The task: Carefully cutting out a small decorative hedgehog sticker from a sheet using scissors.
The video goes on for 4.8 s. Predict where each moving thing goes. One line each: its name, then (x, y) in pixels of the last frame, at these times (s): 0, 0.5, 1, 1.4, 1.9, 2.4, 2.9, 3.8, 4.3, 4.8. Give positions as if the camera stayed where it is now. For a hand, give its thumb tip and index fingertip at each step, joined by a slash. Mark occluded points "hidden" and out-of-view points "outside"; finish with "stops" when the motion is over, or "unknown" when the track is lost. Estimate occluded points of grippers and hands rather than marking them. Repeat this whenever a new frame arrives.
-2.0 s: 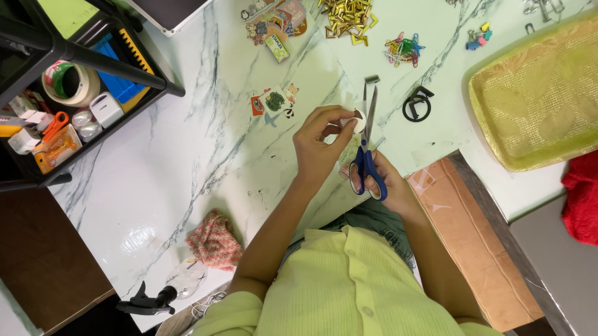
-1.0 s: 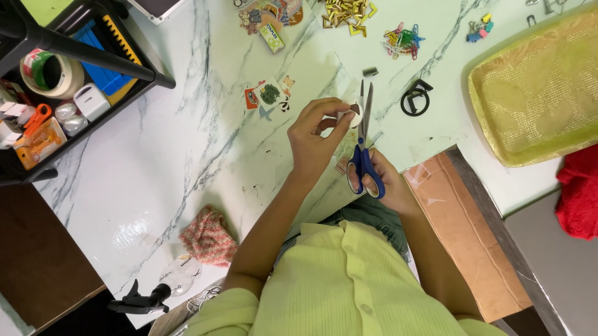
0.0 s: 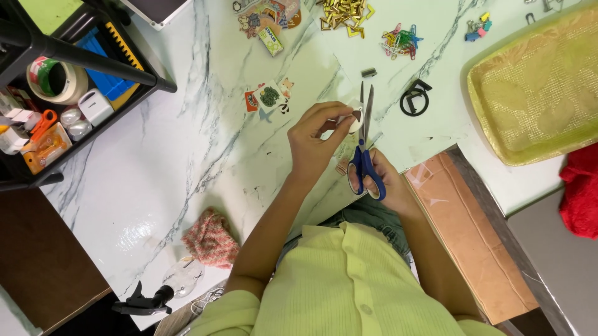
left hand: (349, 120)/(349, 108) (348, 118)/(345, 102) (348, 118)/(348, 103) (350, 121)/(351, 106) (353, 125)/(352, 110) (356, 128)/(353, 113) (356, 129)/(352, 115) (348, 115)/(346, 104) (348, 108)/(345, 97) (350, 113)/(351, 94)

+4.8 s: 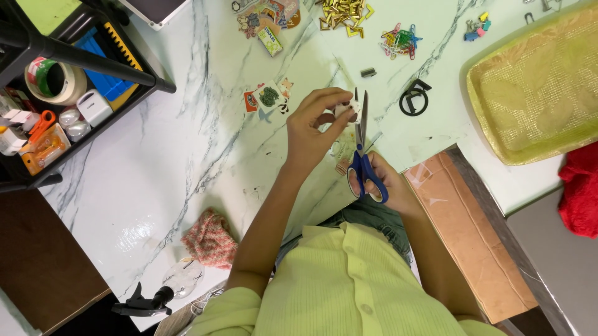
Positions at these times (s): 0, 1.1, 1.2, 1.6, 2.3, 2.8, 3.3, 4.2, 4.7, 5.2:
blue-handled scissors: (360, 148) (362, 146) (362, 146) (362, 144) (364, 143) (366, 141) (367, 141) (356, 145) (355, 138) (355, 126)
white and dark brown animal sticker: (349, 111) (352, 118) (351, 118) (352, 119) (355, 122) (360, 125) (363, 127) (349, 123) (289, 98) (268, 100)
hedgehog sticker on clear backing: (313, 113) (313, 113) (313, 113) (313, 113) (313, 113) (313, 113) (313, 113) (313, 113) (313, 113) (330, 113)
left hand: (349, 112)/(350, 94) (355, 121)/(355, 104) (355, 121)/(353, 104) (354, 123)/(351, 106) (356, 127)/(353, 109) (356, 130)/(353, 114) (356, 131)/(353, 119) (344, 118)/(346, 109) (302, 101)/(300, 87) (336, 127)/(330, 95)
right hand: (372, 187)/(362, 175) (378, 187)/(355, 170) (377, 187)/(351, 166) (376, 184)/(348, 162) (378, 184)/(350, 159) (381, 182)/(352, 159) (379, 182)/(352, 160) (366, 179)/(355, 169) (358, 167)/(356, 163) (356, 152)/(354, 152)

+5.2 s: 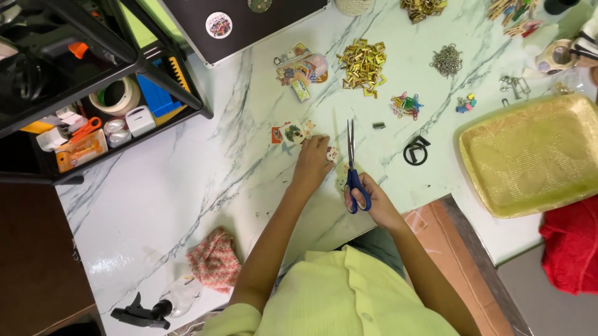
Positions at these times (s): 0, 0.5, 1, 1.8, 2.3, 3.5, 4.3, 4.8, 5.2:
blue-handled scissors: (351, 166) (350, 172) (345, 181) (358, 176) (347, 182) (355, 175) stops
hedgehog sticker on clear backing: (332, 154) (320, 166) (316, 170) (328, 170) (325, 150) (342, 141) (344, 138) stops
left hand: (333, 166)/(328, 139) (328, 165)/(325, 147) (326, 150)/(314, 137) (340, 166)/(335, 134) (333, 154)/(326, 153) (346, 160)/(337, 158) (347, 159)/(337, 153) stops
right hand: (353, 188)/(351, 188) (352, 193)/(350, 194) (348, 208)/(345, 203) (363, 208)/(347, 192) (349, 213)/(344, 201) (358, 206)/(345, 191) (363, 210)/(353, 202) (365, 210)/(350, 198) (369, 210)/(357, 203)

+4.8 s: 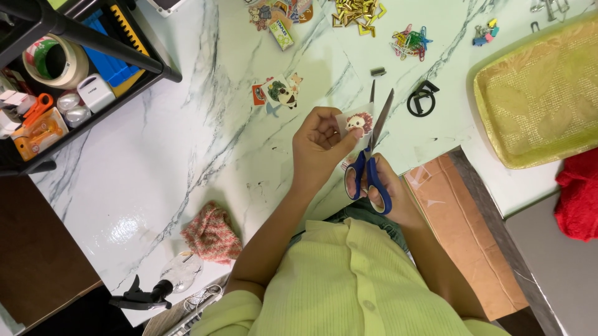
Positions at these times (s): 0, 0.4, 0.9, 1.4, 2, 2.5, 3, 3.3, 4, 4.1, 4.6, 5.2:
right hand: (375, 194)/(357, 175) (380, 193)/(365, 181) (381, 192)/(357, 172) (380, 196)/(359, 177) (381, 196)/(360, 177) (383, 195)/(365, 180) (381, 196)/(367, 181) (381, 197)/(364, 179) (383, 195)/(367, 183) (382, 195)/(365, 181) (388, 195)/(358, 172) (382, 196)/(370, 184)

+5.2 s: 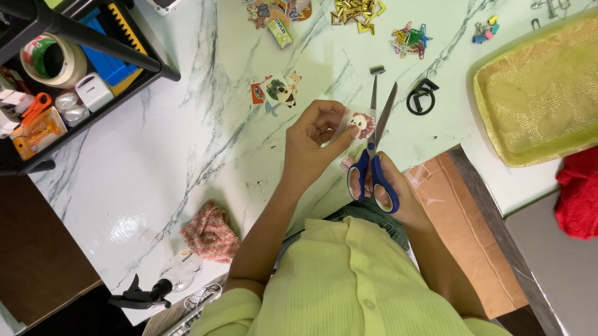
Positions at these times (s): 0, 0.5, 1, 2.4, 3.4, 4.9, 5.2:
left hand: (353, 131)/(346, 113) (351, 124)/(345, 105) (357, 130)/(353, 105) (356, 130)/(355, 106) (351, 123)/(354, 103) (355, 124)/(353, 107) (356, 127)/(354, 110)
right hand: (383, 195)/(371, 182) (382, 195)/(366, 179) (390, 193)/(356, 168) (387, 192)/(366, 176) (384, 195)/(370, 182) (384, 193)/(356, 170) (387, 193)/(370, 182)

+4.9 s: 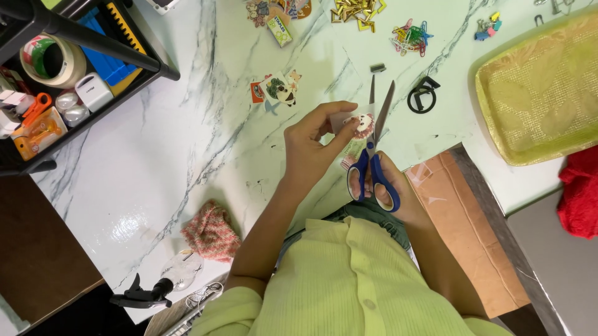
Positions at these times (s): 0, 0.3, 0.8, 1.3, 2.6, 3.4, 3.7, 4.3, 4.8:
left hand: (355, 123)/(353, 106) (356, 125)/(354, 109) (354, 123)/(353, 106) (360, 126)/(359, 109) (361, 133)/(361, 115) (356, 127)/(357, 112) (358, 126)/(357, 109) (353, 119)/(351, 107) (358, 117)/(354, 102)
right hand: (384, 192)/(356, 169) (387, 192)/(370, 181) (385, 194)/(370, 181) (386, 192)/(362, 175) (387, 192)/(358, 170) (383, 193)/(368, 179) (382, 194)/(363, 179) (376, 196)/(363, 181) (385, 198)/(356, 178)

